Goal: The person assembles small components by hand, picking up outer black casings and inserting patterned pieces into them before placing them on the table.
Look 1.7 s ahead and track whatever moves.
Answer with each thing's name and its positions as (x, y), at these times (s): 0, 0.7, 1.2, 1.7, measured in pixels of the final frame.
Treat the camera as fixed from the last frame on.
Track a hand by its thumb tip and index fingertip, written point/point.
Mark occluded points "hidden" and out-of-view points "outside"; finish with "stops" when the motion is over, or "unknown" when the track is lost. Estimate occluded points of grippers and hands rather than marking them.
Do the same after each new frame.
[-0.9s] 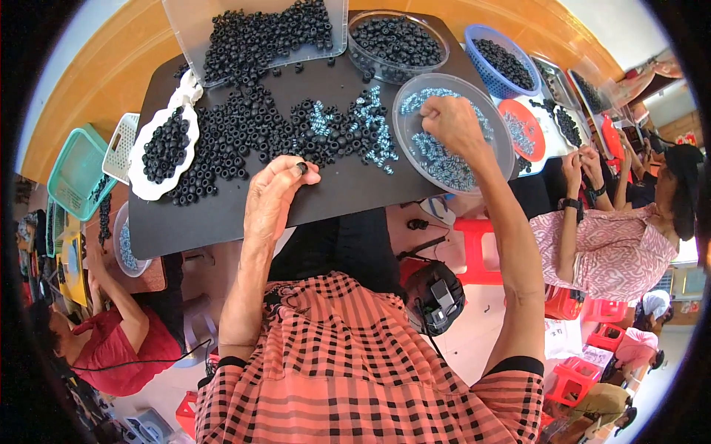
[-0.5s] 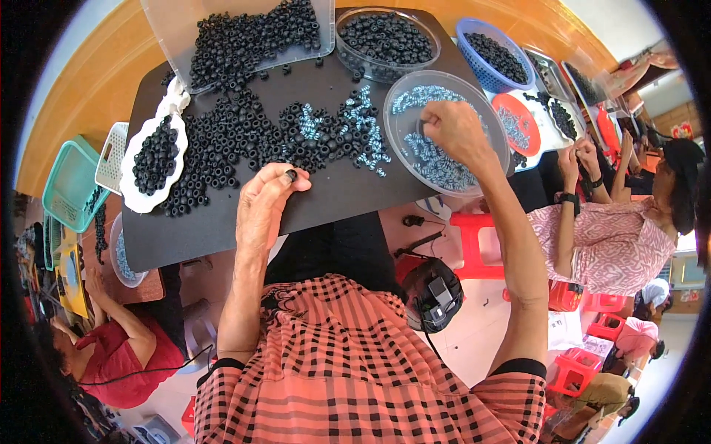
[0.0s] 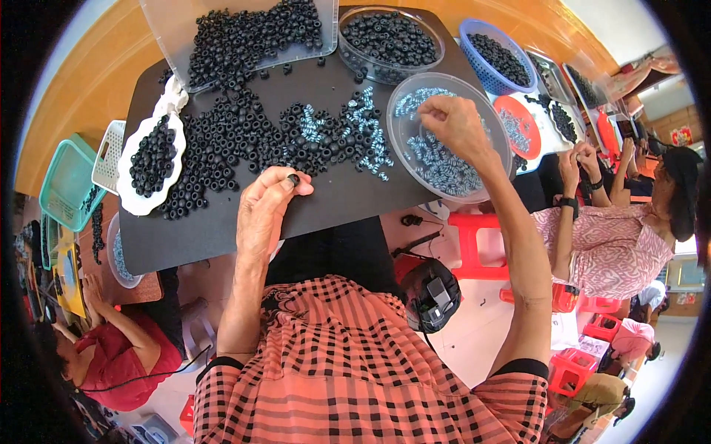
right hand: (426, 117)/(424, 111) (444, 111)/(440, 107) (410, 129)/(402, 117) (423, 117)/(419, 109)

